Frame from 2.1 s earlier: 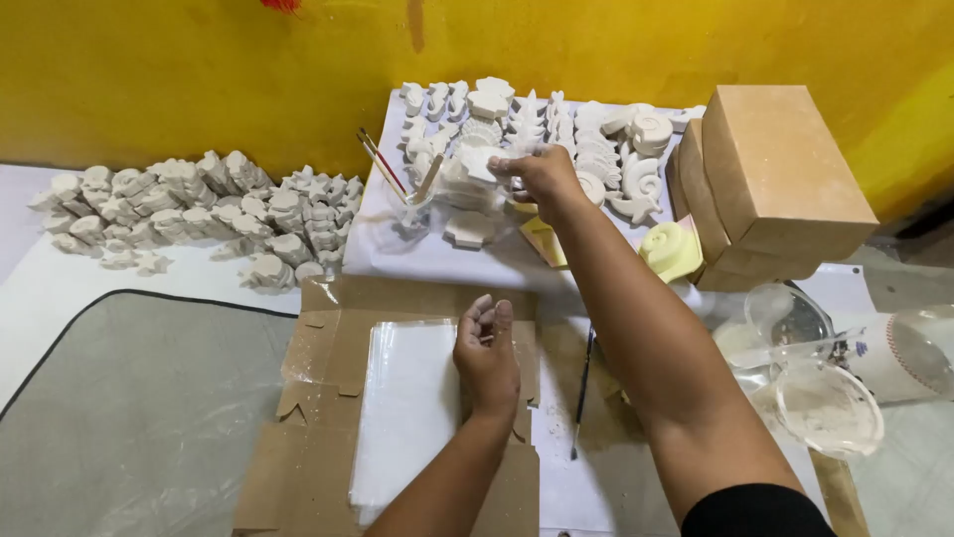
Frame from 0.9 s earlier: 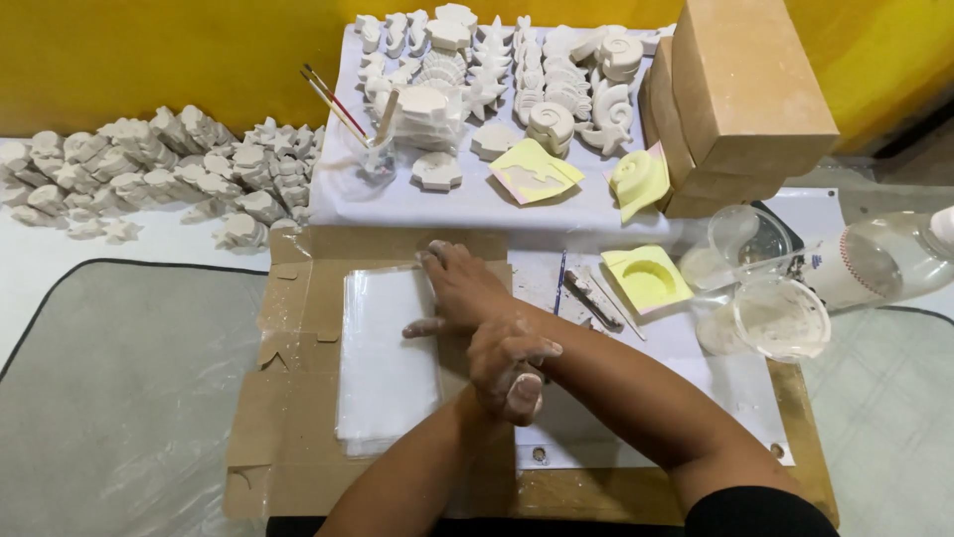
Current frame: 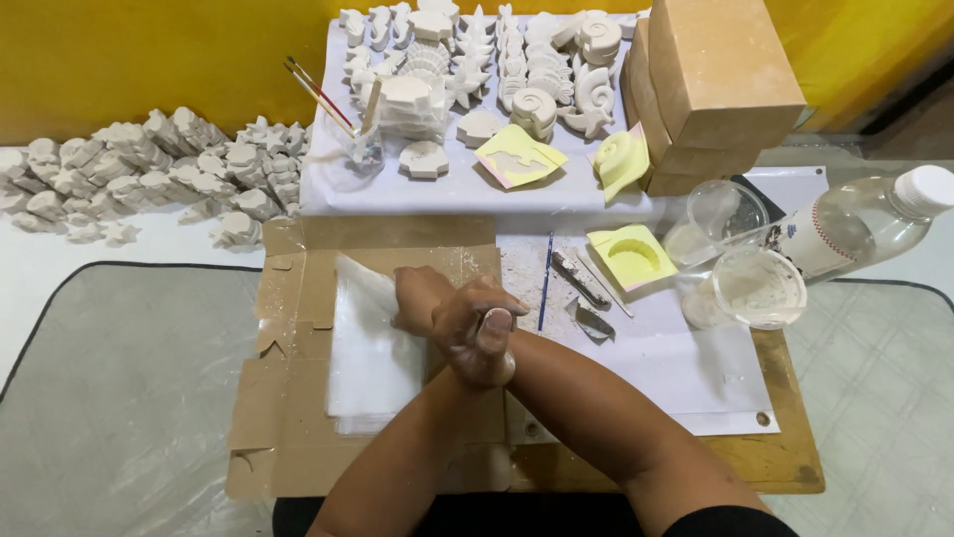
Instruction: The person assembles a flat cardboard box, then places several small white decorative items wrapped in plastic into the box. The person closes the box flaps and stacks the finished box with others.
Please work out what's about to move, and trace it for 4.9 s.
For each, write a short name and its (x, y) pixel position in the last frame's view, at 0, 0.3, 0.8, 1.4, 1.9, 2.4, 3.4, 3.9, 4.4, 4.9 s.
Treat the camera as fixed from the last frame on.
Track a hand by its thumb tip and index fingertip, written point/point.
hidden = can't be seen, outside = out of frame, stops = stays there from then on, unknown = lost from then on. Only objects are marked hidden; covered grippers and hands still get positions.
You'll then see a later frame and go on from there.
stack of clear plastic bags: (373, 343) (426, 252) (563, 263) (660, 385) (675, 413) stops
brown cardboard folding box: (316, 355) (316, 355) (316, 355) (316, 355) (396, 360) (443, 366) (428, 360) (429, 335) (448, 316) (469, 281)
left hand: (502, 313)/(522, 316) (447, 265)/(465, 282) (456, 268)/(416, 236) (408, 255)/(349, 223) (331, 269)/(269, 265) (334, 271)/(311, 271) (315, 241)/(304, 240) (292, 230)/(285, 223) (292, 191)/(279, 192) (354, 265)/(348, 258)
right hand: (396, 324)/(408, 299) (443, 266)/(448, 255) (571, 258)/(576, 249) (677, 357)/(680, 313) (425, 377)/(435, 328) (471, 308)/(509, 266) (390, 330)/(403, 271) (454, 318)/(446, 316) (530, 258)/(530, 266) (577, 212)/(575, 228)

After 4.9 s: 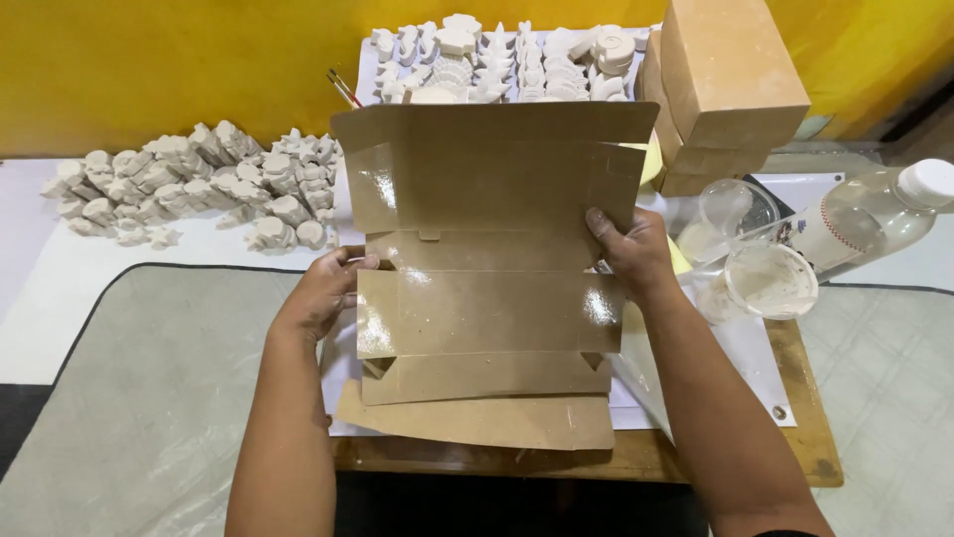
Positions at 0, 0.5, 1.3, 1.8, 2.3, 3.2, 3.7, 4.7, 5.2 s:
brown cardboard folding box: (489, 276) (498, 277) (494, 270) (495, 233) (496, 275) (495, 285) (496, 281) (501, 282) (480, 295)
left hand: (384, 257)/(377, 253) (396, 321)/(403, 295) (393, 317)/(397, 308) (401, 240)/(399, 255) (413, 303)/(404, 285) (400, 308)/(380, 282) (376, 316)/(363, 317) (389, 352)/(424, 323) (424, 411)/(428, 412)
right hand: (593, 211)/(590, 226) (582, 209)/(584, 221) (592, 201)/(593, 221) (609, 160)/(604, 169) (583, 236)/(592, 244) (521, 396)/(505, 370) (536, 353)/(520, 351) (479, 369)/(459, 363) (502, 404)/(492, 408)

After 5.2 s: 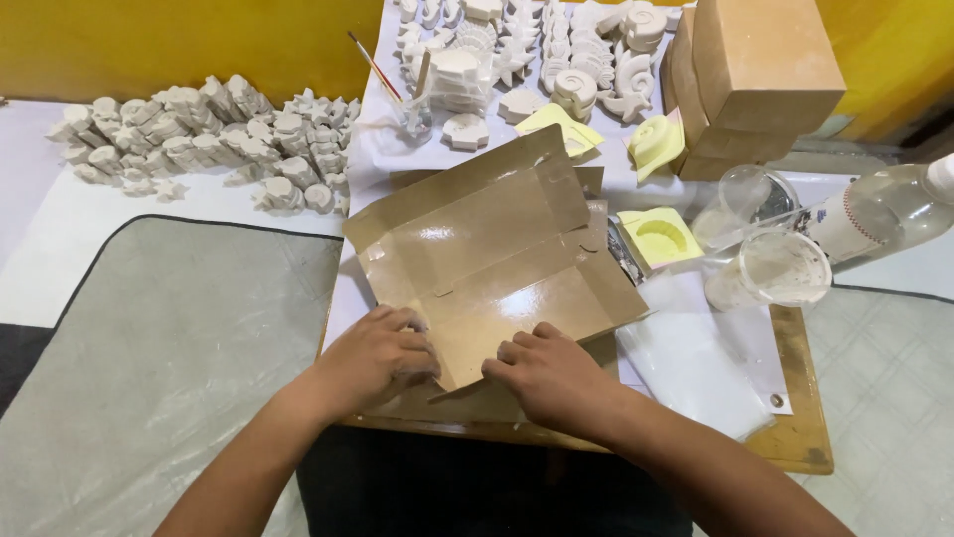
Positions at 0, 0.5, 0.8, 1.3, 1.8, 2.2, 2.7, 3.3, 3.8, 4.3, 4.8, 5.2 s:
brown cardboard folding box: (492, 265) (444, 288) (435, 287) (448, 273) (441, 270) (439, 271) (435, 267) (429, 265) (431, 269) (443, 288) (455, 315) (455, 318)
left hand: (431, 374)/(435, 375) (448, 407)/(450, 409) (488, 347)/(481, 348) (495, 347)/(499, 342) (486, 346)/(494, 339) (486, 346)/(493, 337) (482, 343)/(491, 331) (484, 342)/(496, 329) (501, 364)/(509, 354) (498, 217)/(498, 184) (515, 232)/(521, 223) (516, 234)/(523, 219)
right hand: (509, 373)/(497, 376) (513, 375)/(516, 378) (547, 329)/(537, 334) (522, 369)/(528, 368) (509, 354)/(515, 337) (509, 359)/(501, 356) (500, 348)/(493, 348) (486, 348)/(479, 343) (512, 348)/(518, 321) (540, 211)/(548, 204) (564, 217)/(566, 215) (556, 218)/(545, 210)

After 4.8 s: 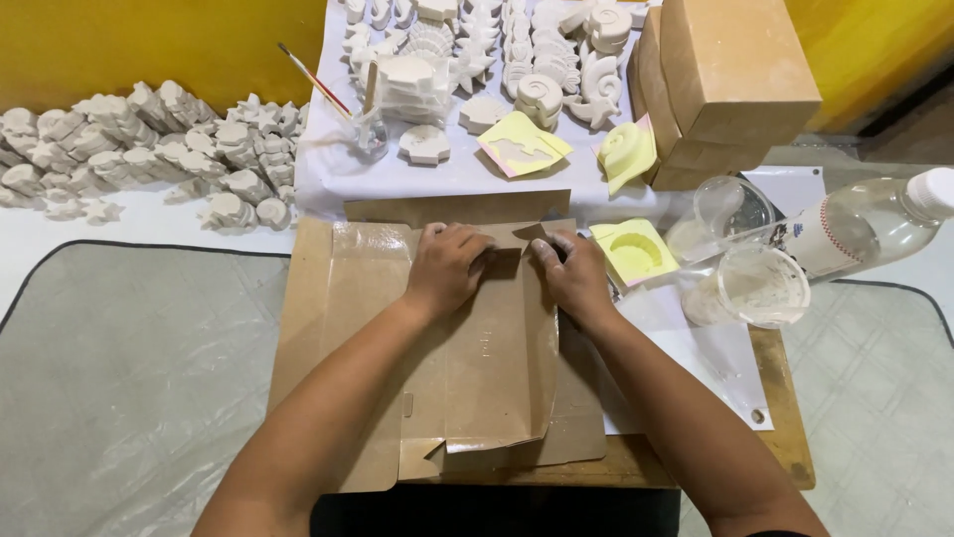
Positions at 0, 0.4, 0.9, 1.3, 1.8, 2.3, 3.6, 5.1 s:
brown cardboard folding box: (425, 351) (424, 356) (428, 355) (425, 359) (422, 356) (419, 368) (417, 355) (442, 279)
left hand: (486, 256)/(492, 246) (487, 259)/(494, 243) (490, 256)/(497, 241) (491, 258)/(499, 217) (485, 263)/(490, 249) (486, 255)/(484, 234) (477, 266)/(493, 263) (543, 383)/(535, 344)
right hand: (537, 240)/(539, 235) (529, 243)/(517, 234) (519, 240)/(507, 237) (508, 246)/(503, 245) (504, 251)/(508, 258) (520, 280)/(510, 265) (536, 310)/(524, 301) (551, 273)/(561, 266)

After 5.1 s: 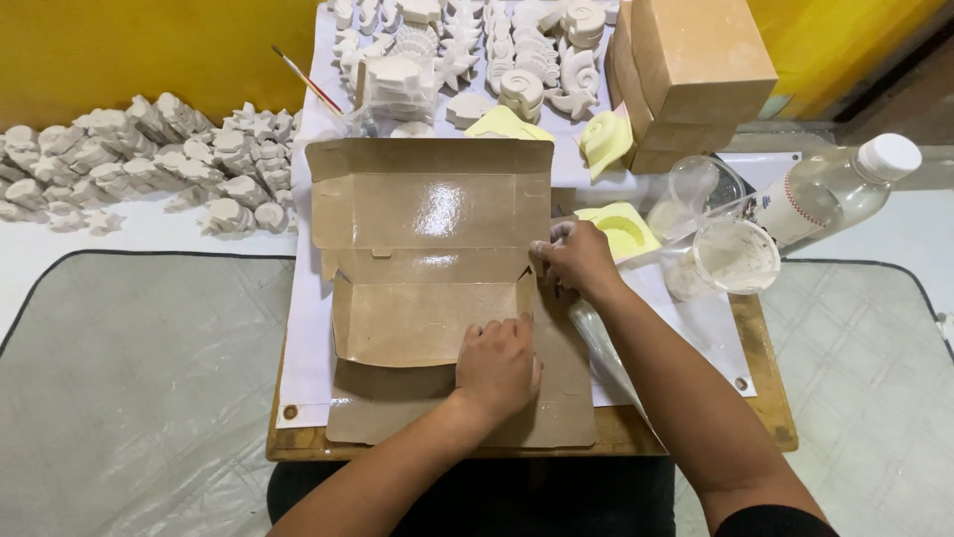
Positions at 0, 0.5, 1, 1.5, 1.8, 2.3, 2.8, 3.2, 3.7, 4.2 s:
brown cardboard folding box: (432, 264) (433, 262) (431, 263) (431, 264) (429, 265) (424, 287) (468, 279) (450, 273) (473, 267) (478, 268)
left hand: (531, 356)/(524, 321) (511, 311)/(503, 325) (506, 303)/(506, 317) (518, 297)/(505, 299) (529, 320)/(517, 300) (522, 335)/(515, 317) (328, 317)/(271, 294) (375, 324)/(370, 330) (402, 340)/(405, 333) (402, 346)/(370, 304)
right hand: (535, 253)/(545, 248) (516, 274)/(532, 282) (513, 278)/(517, 281) (520, 284)/(518, 285) (515, 302)/(518, 302) (507, 291)/(513, 282) (535, 231)/(535, 208) (519, 240)/(542, 202) (467, 360)/(461, 354) (468, 359)/(462, 357)

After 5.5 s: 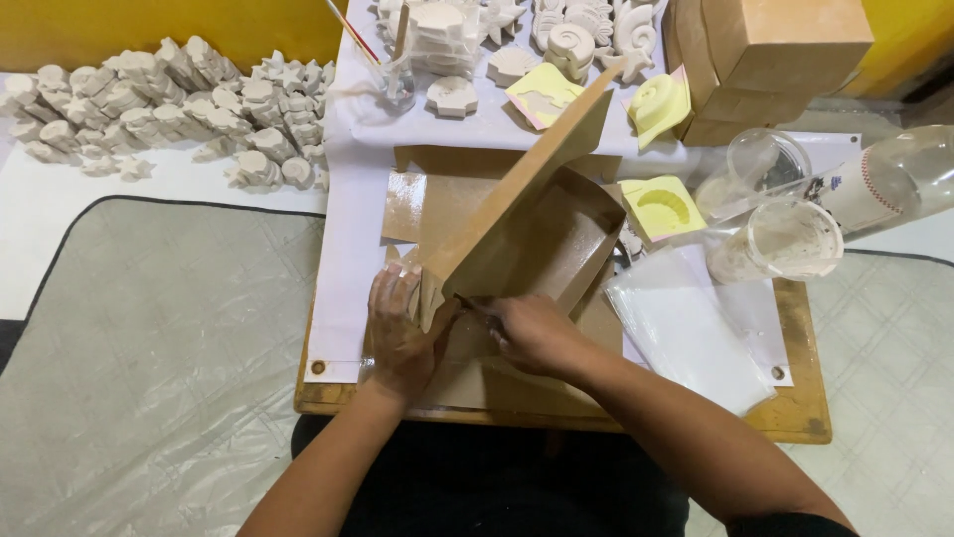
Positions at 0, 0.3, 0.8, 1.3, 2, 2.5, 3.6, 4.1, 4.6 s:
brown cardboard folding box: (522, 239) (534, 239) (536, 238) (539, 241) (528, 232) (525, 233) (522, 226) (536, 225) (536, 230)
left hand: (454, 301)/(426, 279) (448, 311)/(443, 283) (434, 311)/(435, 293) (445, 305)/(442, 296) (451, 299)/(448, 291) (456, 297)/(453, 292) (461, 297)/(458, 291) (459, 300)/(453, 310) (464, 315)/(470, 309)
right hand: (493, 336)/(489, 327) (504, 340)/(507, 332) (498, 338)/(508, 344) (496, 333)/(497, 323) (492, 328)/(490, 314) (491, 322)/(491, 312) (485, 310)/(482, 311) (495, 302)/(467, 301) (480, 319)/(484, 318)

